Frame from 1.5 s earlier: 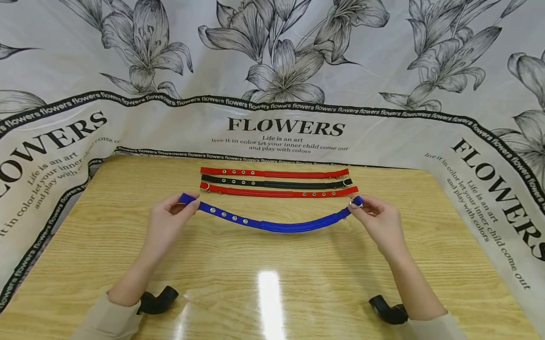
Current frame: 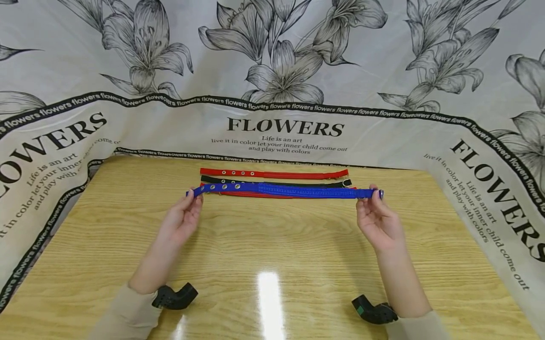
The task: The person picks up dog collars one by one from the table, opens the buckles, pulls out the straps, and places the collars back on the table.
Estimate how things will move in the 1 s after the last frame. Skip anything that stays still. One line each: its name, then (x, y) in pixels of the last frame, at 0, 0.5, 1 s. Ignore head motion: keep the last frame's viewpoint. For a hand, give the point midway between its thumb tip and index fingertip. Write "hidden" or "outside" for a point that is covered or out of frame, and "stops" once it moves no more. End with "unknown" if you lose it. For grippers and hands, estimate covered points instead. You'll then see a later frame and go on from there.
blue dog collar: (283, 191) (280, 192) (277, 203)
right hand: (381, 189) (375, 189) (360, 191)

